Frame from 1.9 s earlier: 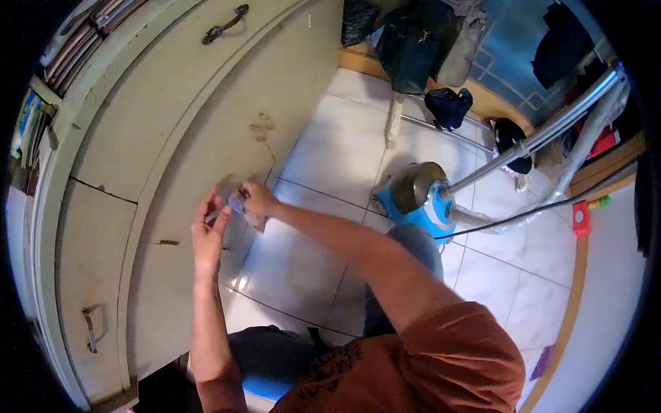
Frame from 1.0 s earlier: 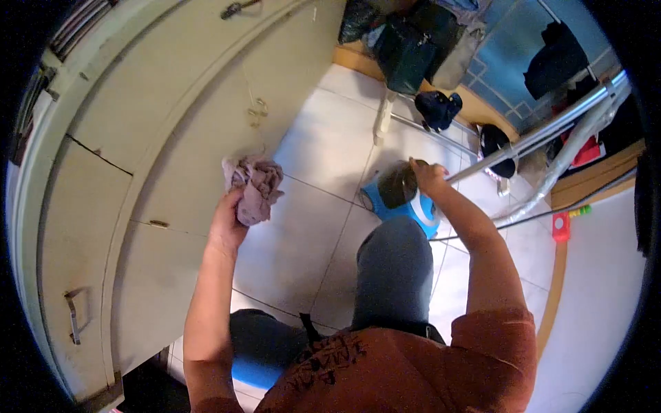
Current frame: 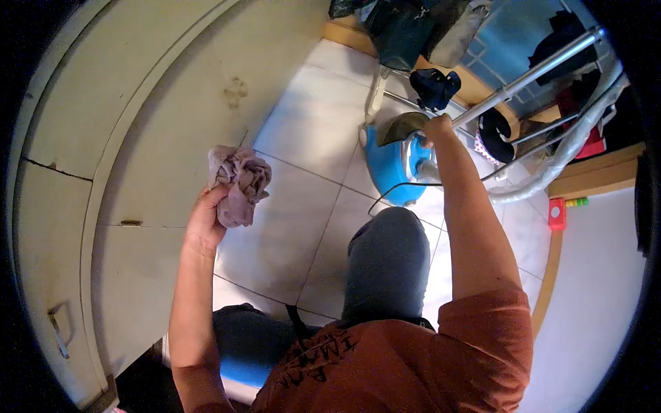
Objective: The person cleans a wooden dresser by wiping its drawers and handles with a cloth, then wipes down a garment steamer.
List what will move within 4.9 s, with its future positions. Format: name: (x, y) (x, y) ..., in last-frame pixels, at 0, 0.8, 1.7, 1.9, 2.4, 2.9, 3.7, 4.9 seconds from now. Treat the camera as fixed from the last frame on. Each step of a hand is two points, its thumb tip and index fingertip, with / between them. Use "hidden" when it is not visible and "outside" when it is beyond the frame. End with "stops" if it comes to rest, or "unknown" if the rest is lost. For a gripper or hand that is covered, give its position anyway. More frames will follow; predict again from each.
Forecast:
pinkish-grey cleaning cloth: (240, 184) (250, 172) (250, 88) outside outside outside (238, 13) outside
left hand: (226, 187)/(233, 172) (240, 173)/(247, 160) (262, 158)/(249, 128) (247, 67)/(239, 35) (236, 43)/(243, 20) (236, 51)/(232, 18) (215, 45)/(205, 41) (191, 32)/(209, 33)
right hand: (428, 150)/(433, 135) (261, 172)/(248, 144) (250, 68)/(255, 60) (261, 8)/outside (259, 18)/outside (278, 1)/outside (246, 2)/outside outside

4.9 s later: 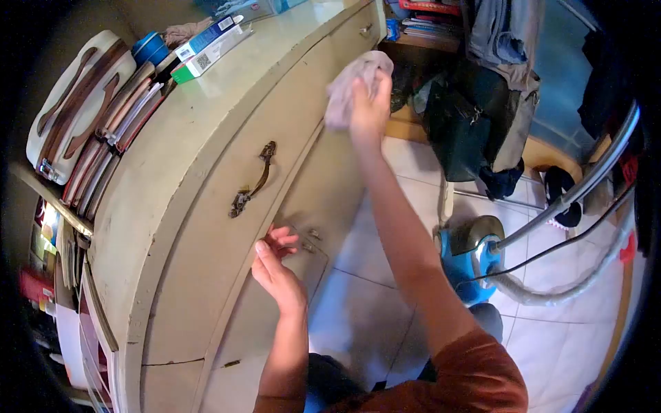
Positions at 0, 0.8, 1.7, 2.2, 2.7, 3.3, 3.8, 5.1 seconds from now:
pinkish-grey cleaning cloth: (354, 85) (314, 87) (469, 323) (457, 251) (457, 305) (445, 229) (441, 260) (470, 276)
left hand: (257, 242)/(274, 226) (257, 242)/(275, 225) (394, 264)/(396, 254) (405, 378)/(406, 374) (403, 373)/(404, 365) (405, 365)/(407, 355) (410, 352)/(410, 345) (458, 299)/(467, 294)
right hand: (358, 80)/(367, 76) (308, 83)/(316, 78) (455, 316)/(447, 313) (467, 263)/(464, 252) (467, 306)/(462, 300) (445, 250)/(444, 237) (442, 263)/(443, 257) (473, 298)/(470, 283)

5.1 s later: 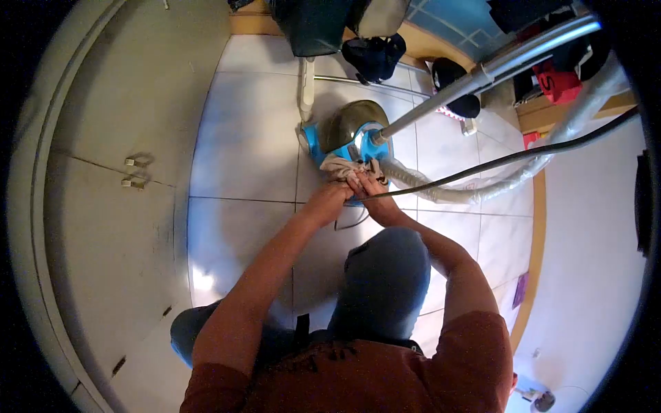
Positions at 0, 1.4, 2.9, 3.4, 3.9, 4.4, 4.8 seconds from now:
pinkish-grey cleaning cloth: (349, 170) (363, 198) (373, 172) (376, 153) (379, 161) (333, 90) (313, 117)
left hand: (340, 202)/(350, 194) (329, 185)/(356, 173) (327, 182)/(349, 169) stops
right hand: (360, 197)/(350, 179) (362, 204)/(357, 196) (383, 181)/(382, 164) (359, 165)/(366, 160) (374, 161)/(381, 156) (353, 100)/(352, 89) (312, 117)/(314, 112)

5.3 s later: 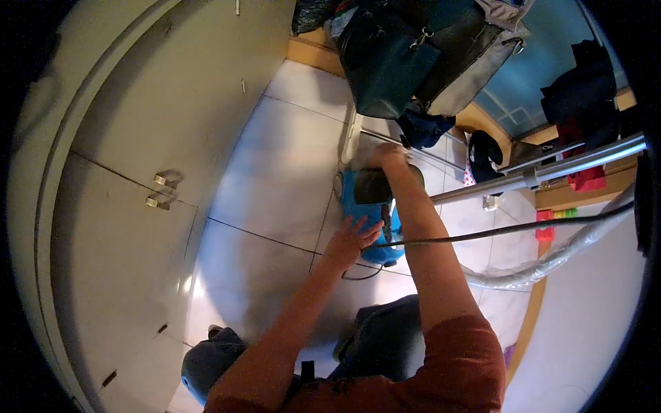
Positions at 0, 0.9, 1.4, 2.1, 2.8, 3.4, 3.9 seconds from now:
pinkish-grey cleaning cloth: (374, 156) (356, 258) (428, 240) (397, 265) (415, 169) (397, 163) (412, 193)
blue garment steamer with pole and hose: (378, 212) (378, 212) (378, 212) (395, 212) (408, 210) (414, 212) (419, 217)
left hand: (360, 244)/(379, 232) (316, 245)/(320, 242) (365, 285)/(376, 280) (390, 243)/(384, 204) (396, 241)/(383, 198) (390, 241)/(383, 198) (389, 239)/(378, 196)
right hand: (365, 166)/(377, 155) (376, 275)/(371, 267) (431, 251)/(431, 242) (409, 243)/(404, 233) (420, 186)/(415, 176) (402, 164)/(394, 163) (414, 211)/(406, 204)

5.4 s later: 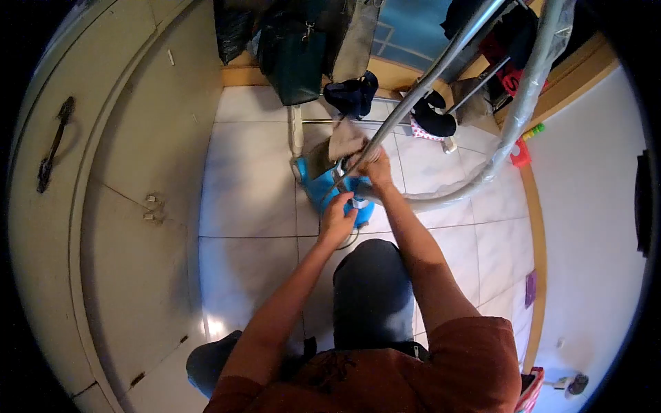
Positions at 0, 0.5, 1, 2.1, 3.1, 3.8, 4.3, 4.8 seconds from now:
pinkish-grey cleaning cloth: (348, 141) (388, 111) (421, 65) (481, 98) (426, 70) (421, 69) (425, 80) (428, 75)
left hand: (354, 209)/(350, 192) (358, 213)/(356, 198) (377, 211)/(376, 192) (373, 208)/(373, 190) (375, 213)/(376, 197) (378, 215)/(378, 199) (378, 213)/(378, 197) (383, 204)/(385, 189)
right hand: (358, 159)/(365, 141) (387, 119)/(396, 106) (421, 93)/(428, 62) (476, 97)/(481, 90) (409, 84)/(429, 70) (410, 83)/(421, 74) (428, 93)/(423, 79) (416, 87)/(433, 76)

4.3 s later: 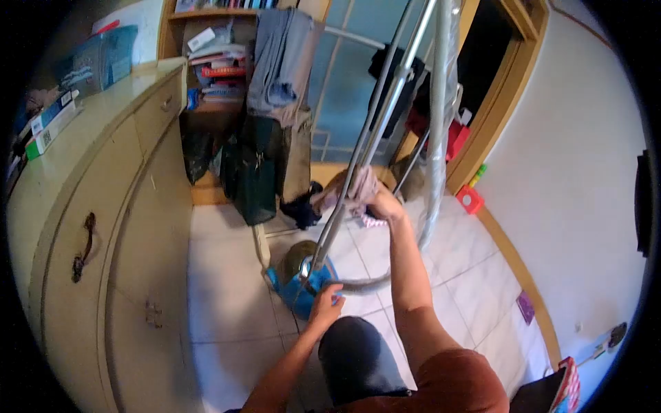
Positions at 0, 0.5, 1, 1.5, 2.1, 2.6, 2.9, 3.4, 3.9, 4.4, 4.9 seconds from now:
pinkish-grey cleaning cloth: (352, 189) (353, 184) (352, 183) (357, 191) (399, 202) (444, 105) (387, 66) (418, 41) (349, 266) (236, 353) (258, 355)
left hand: (343, 300)/(340, 288) (345, 292)/(343, 280) (347, 294)/(346, 281) (348, 298)/(346, 284) (341, 296)/(339, 283) (340, 299)/(338, 286) (345, 299)/(345, 286) (345, 300)/(343, 286) (321, 320)/(320, 320) (263, 318)/(259, 322) (177, 232)/(167, 207)
right hand: (356, 198)/(351, 188) (346, 197)/(358, 183) (348, 197)/(358, 180) (359, 197)/(355, 184) (408, 194)/(408, 189) (431, 111)/(436, 100) (398, 60)/(396, 66) (419, 43)/(432, 34) (330, 272)/(335, 252) (262, 365)/(237, 342) (275, 369)/(257, 345)

